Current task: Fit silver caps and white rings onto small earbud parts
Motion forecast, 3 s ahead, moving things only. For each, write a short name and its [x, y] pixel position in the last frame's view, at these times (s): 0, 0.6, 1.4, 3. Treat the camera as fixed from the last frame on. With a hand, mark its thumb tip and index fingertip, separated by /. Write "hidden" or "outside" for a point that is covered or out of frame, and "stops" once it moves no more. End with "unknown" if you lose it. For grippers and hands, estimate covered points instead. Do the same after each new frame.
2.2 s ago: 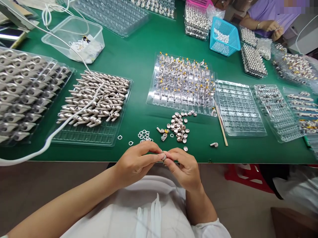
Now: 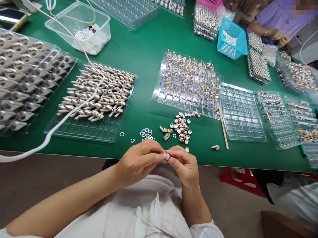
silver earbud with cap: [167, 157] [167, 158] [166, 158] [205, 154]
left hand: [161, 157]/[169, 159] [161, 159]/[169, 161] [159, 158]/[168, 160] [202, 156]/[207, 153]
right hand: [169, 160]/[169, 153] [167, 163]/[168, 156] [167, 164]/[168, 155] [202, 158]/[206, 153]

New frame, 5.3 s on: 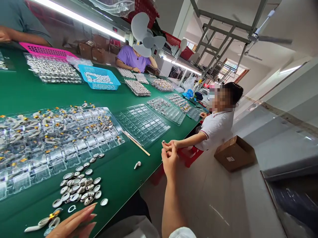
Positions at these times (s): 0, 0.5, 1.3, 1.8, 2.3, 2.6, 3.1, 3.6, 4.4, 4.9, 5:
earbud part with yellow tab: [53, 225] [53, 225] [53, 225] [53, 225] [53, 225] [53, 225] [50, 228] [43, 224] [62, 236] outside outside
round silver cap: [104, 202] [104, 202] [104, 202] [104, 202] [81, 223] hidden hidden hidden hidden hidden hidden
right hand: [164, 149]/[172, 141] [160, 150]/[166, 140] [120, 195]/[118, 200] [106, 205]/[105, 200] [84, 223]/[82, 222] [66, 224]/[60, 222] [55, 233]/[49, 228] [55, 229]/[45, 230] outside outside outside

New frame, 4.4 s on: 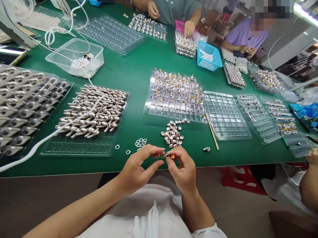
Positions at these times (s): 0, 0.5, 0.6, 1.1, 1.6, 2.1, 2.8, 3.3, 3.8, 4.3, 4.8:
earbud part with yellow tab: [169, 155] [167, 162] [169, 163] [238, 235] [241, 232] [194, 188] [177, 177] [222, 211] [240, 224] [193, 182] [162, 165]
left hand: [159, 160]/[163, 152] [161, 164]/[166, 163] [162, 167]/[167, 164] [187, 193]/[185, 185] [201, 195]/[197, 184] [190, 191]/[190, 185] [174, 177]/[174, 178] [193, 188]/[187, 180] [201, 185]/[194, 178] [185, 181]/[184, 178] [154, 165]/[157, 168]
right hand: [168, 158]/[167, 157] [167, 166]/[165, 164] [169, 168]/[169, 166] [237, 232]/[236, 233] [247, 229]/[244, 231] [196, 192]/[197, 193] [180, 182]/[180, 185] [226, 213]/[226, 214] [238, 220]/[238, 222] [193, 183]/[193, 184] [164, 168]/[164, 170]

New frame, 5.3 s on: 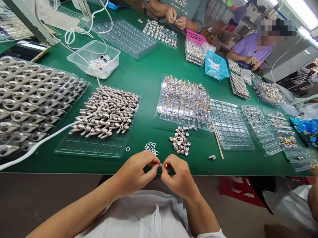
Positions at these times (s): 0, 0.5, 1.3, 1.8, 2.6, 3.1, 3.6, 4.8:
earbud part with yellow tab: [163, 165] [172, 169] [177, 171] [195, 168] [187, 170] [183, 162] [178, 161] [175, 160]
left hand: [156, 165]/[158, 169] [167, 166]/[166, 172] [176, 167]/[171, 174] [144, 141]/[148, 141] [174, 161]/[175, 161] [174, 163]/[176, 161] [173, 163]/[176, 161] [174, 161]/[172, 161]
right hand: [166, 168]/[166, 171] [175, 173]/[175, 175] [176, 173]/[177, 174] [193, 167]/[194, 169] [186, 170]/[187, 171] [183, 165]/[183, 166] [179, 164]/[180, 167] [175, 163]/[175, 156]

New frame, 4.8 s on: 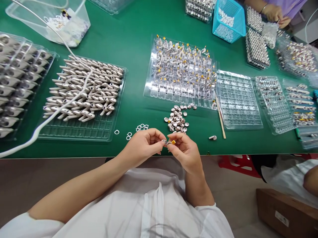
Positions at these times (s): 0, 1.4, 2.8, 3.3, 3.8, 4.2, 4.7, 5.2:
earbud part with yellow tab: [168, 143] [163, 145] hidden hidden [166, 136] [168, 140] [166, 142] [164, 144]
left hand: [167, 143]/[165, 144] [160, 147]/[160, 147] unknown
right hand: [169, 145]/[169, 138] [163, 148]/[162, 143] unknown

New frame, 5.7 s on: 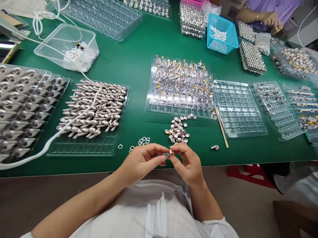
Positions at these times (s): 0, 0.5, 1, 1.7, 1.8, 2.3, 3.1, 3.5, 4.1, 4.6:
right hand: [172, 158]/[170, 150] [169, 156]/[168, 148] [168, 155]/[167, 149] [169, 153]/[168, 149] [169, 153]/[168, 148] [168, 155]/[168, 148] [167, 160]/[167, 156] [168, 159]/[165, 155] [173, 156]/[171, 156] [167, 158]/[168, 154]

